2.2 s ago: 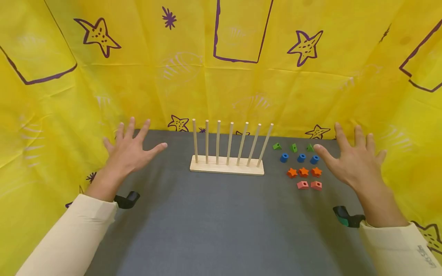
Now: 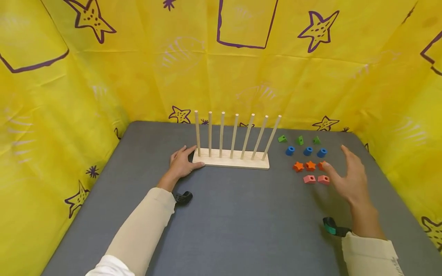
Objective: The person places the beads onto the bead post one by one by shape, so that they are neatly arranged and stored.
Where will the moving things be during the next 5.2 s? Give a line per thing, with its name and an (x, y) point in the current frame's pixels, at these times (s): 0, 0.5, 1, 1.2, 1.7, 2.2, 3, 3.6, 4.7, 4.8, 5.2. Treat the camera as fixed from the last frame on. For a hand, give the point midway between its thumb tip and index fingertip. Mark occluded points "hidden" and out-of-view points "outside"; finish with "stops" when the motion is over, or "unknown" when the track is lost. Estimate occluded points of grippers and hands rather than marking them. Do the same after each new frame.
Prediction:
pink square bead: (324, 179) (324, 179) (324, 179) (323, 179) (327, 164) (313, 145) (252, 115) (213, 107) (196, 109) (197, 112) (197, 117)
right hand: (335, 155) (324, 172) (322, 181) (323, 180) (326, 166) (312, 148) (247, 117) (207, 108) (189, 107) (190, 109) (194, 112)

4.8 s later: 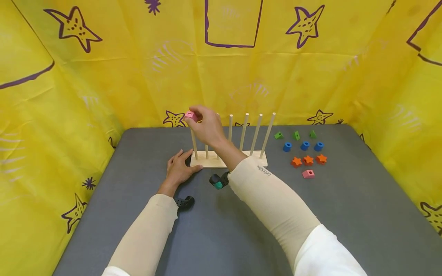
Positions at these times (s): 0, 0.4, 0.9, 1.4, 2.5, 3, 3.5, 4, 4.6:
pink square bead: (190, 116) (191, 121) (193, 135) (196, 149) (196, 157) stops
right hand: (183, 113) (187, 116) (188, 133) (191, 147) (197, 150) (203, 138) (222, 136) (259, 144) (310, 145)

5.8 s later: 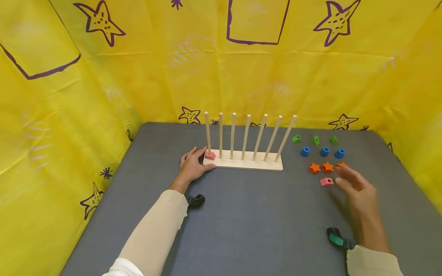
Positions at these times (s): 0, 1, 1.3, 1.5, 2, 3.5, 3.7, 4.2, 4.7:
pink square bead: (327, 182) (327, 183) (327, 177) (326, 171) (320, 155) (246, 108) (237, 105) (214, 103) (204, 108)
right hand: (338, 174) (327, 183) (328, 178) (327, 172) (321, 158) (245, 109) (234, 105) (209, 101) (199, 106)

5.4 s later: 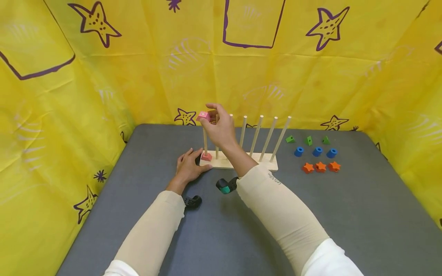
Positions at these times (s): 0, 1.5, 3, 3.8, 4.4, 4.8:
pink square bead: (204, 117) (206, 147) (206, 153) stops
right hand: (199, 112) (202, 147) (213, 139) (280, 142) (317, 147) (319, 152)

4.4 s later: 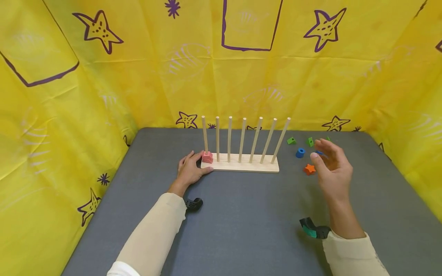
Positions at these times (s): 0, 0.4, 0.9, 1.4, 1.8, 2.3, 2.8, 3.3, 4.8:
orange star bead: (309, 169) (309, 169) (309, 169) (310, 169) (307, 170) (305, 169) (306, 170) (312, 165) (276, 121)
right hand: (316, 147) (320, 153) (316, 159) (309, 166) (308, 171) (307, 169) (305, 172) (310, 167) (271, 119)

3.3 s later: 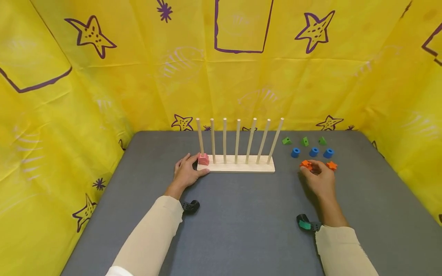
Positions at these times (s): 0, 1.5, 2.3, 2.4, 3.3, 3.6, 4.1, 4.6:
orange star bead: (307, 165) (268, 122) (233, 110) (231, 110) (224, 118) (225, 120) (224, 128) (224, 139)
right hand: (305, 166) (264, 121) (228, 109) (226, 110) (220, 116) (222, 116) (221, 126) (221, 137)

